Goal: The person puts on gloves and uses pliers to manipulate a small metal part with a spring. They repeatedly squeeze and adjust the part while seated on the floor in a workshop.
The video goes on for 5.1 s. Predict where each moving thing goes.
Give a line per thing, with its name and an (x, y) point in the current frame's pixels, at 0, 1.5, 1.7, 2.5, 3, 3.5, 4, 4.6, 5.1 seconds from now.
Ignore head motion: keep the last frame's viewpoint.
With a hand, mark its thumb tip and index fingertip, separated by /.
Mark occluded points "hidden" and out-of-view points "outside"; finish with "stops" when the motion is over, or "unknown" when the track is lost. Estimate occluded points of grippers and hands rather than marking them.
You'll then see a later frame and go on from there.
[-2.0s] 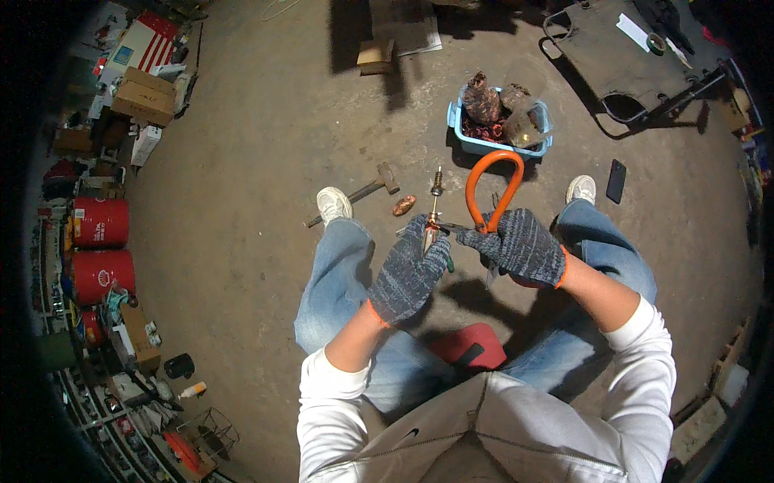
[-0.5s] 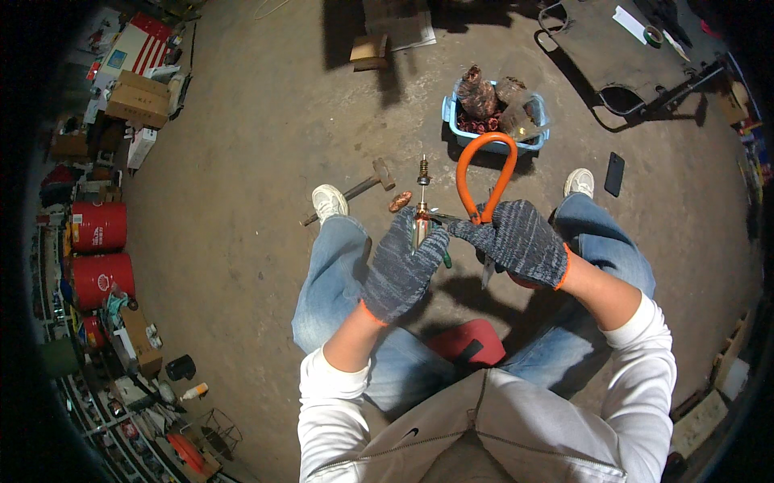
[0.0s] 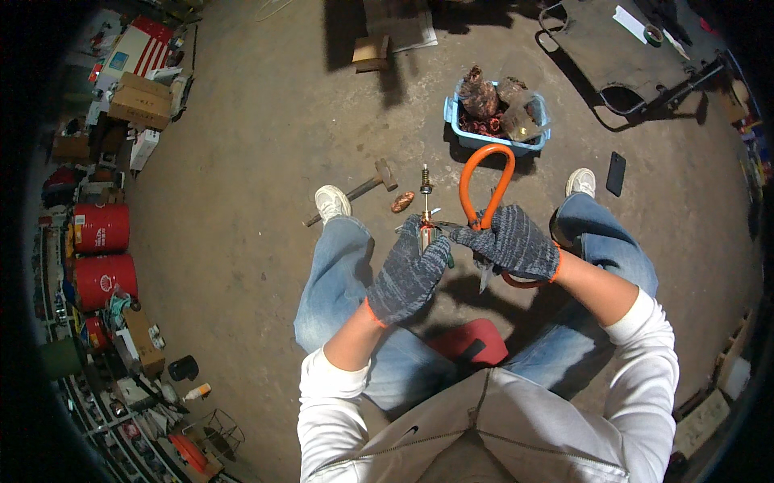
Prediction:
left hand: (444, 253)/(446, 243) (439, 252)/(432, 228) (434, 248)/(432, 229) (437, 264)/(434, 235) (438, 243)/(438, 214) (440, 237)/(441, 219) (435, 243)/(436, 223) (431, 246)/(436, 223) (437, 259)/(444, 242)
right hand: (477, 248)/(448, 234) (471, 247)/(473, 230) (463, 248)/(474, 224) (465, 255)/(484, 255) (468, 240)/(487, 241) (475, 243)/(446, 228) (471, 234)/(458, 225) (459, 229)/(459, 218) (460, 250)/(484, 234)

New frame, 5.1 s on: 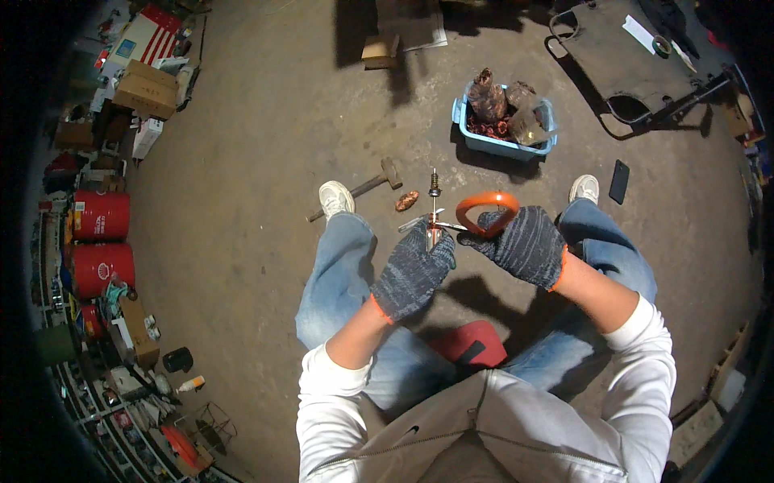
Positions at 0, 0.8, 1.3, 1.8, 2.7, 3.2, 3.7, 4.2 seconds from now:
small motor armature with copper windings: (434, 221) (438, 222) (438, 217) (440, 216) (427, 201) (431, 207) (466, 248) (437, 209)
large orange-handled scissors: (485, 226) (489, 221) (490, 221) (487, 223) (493, 209) (490, 211) (478, 219) (501, 210)
left hand: (444, 258)/(451, 241) (433, 257)/(437, 241) (446, 250)/(435, 224) (449, 255)/(450, 235) (439, 228)/(432, 214) (446, 234)/(429, 212) (471, 263)/(483, 247) (446, 247)/(452, 238)
right hand: (467, 250)/(491, 235) (472, 251)/(488, 251) (469, 245)/(491, 260) (481, 251)/(452, 241) (487, 234)/(460, 221) (484, 237)/(458, 223) (479, 250)/(449, 241) (497, 236)/(472, 225)

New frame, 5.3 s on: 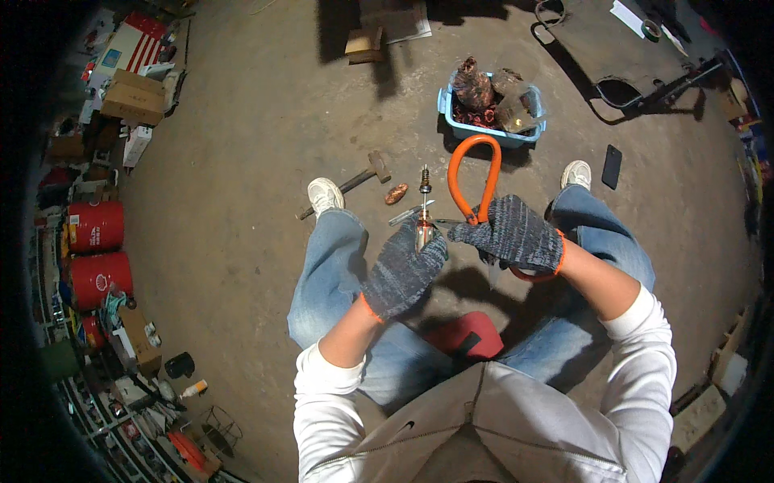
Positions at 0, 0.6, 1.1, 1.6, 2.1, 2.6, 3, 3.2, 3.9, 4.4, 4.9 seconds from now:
small motor armature with copper windings: (423, 219) (424, 220) (424, 204) (418, 199) (422, 205) (433, 216) (423, 191) stops
large orange-handled scissors: (478, 215) (476, 215) (480, 201) (483, 201) (479, 206) (481, 213) (495, 194) (490, 197) stops
left hand: (436, 248)/(433, 233) (436, 247)/(435, 236) (439, 236)/(445, 221) (440, 226)/(434, 214) (440, 231)/(425, 208) (455, 255)/(450, 229) (436, 222)/(440, 203) (438, 221)/(440, 200) (419, 215)/(432, 210) (426, 222)/(433, 217) (426, 219)/(431, 213)
right hand: (469, 241)/(455, 237) (459, 252)/(469, 246) (475, 233)/(452, 224) (480, 229)/(450, 223) (480, 231)/(445, 219) (470, 241)/(449, 239) (471, 216)/(463, 215) (471, 227)/(456, 216) (473, 221)/(466, 213) (485, 220)/(451, 210) (482, 216)/(457, 207)

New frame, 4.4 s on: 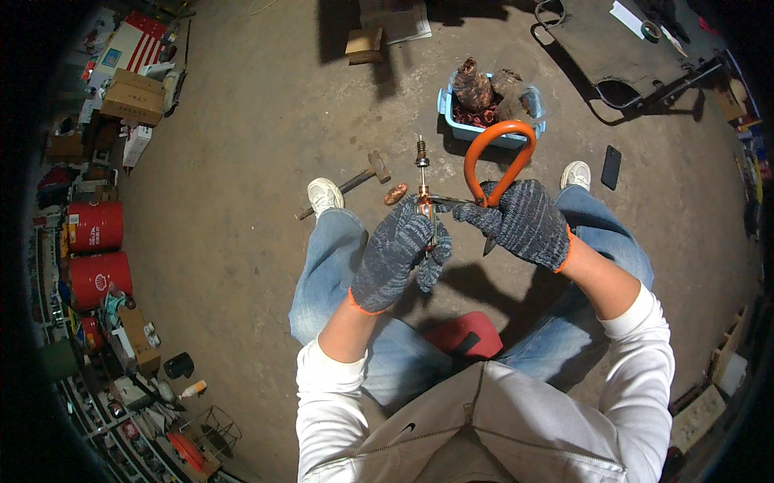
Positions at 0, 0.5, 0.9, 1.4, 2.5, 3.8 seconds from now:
small motor armature with copper windings: (423, 194) (425, 195) (422, 193) (422, 204) (427, 211) (423, 198)
large orange-handled scissors: (487, 198) (487, 196) (486, 197) (478, 208) (477, 214) (485, 203)
left hand: (426, 222)/(433, 216) (426, 218)/(432, 213) (429, 221)/(429, 217) (436, 234)/(437, 223) (437, 235)/(433, 218) (437, 228)/(440, 231)
right hand: (485, 220)/(451, 209) (482, 215)/(457, 206) (484, 217)/(447, 204) (473, 232)/(445, 222) (472, 235)/(450, 228) (474, 223)/(452, 212)

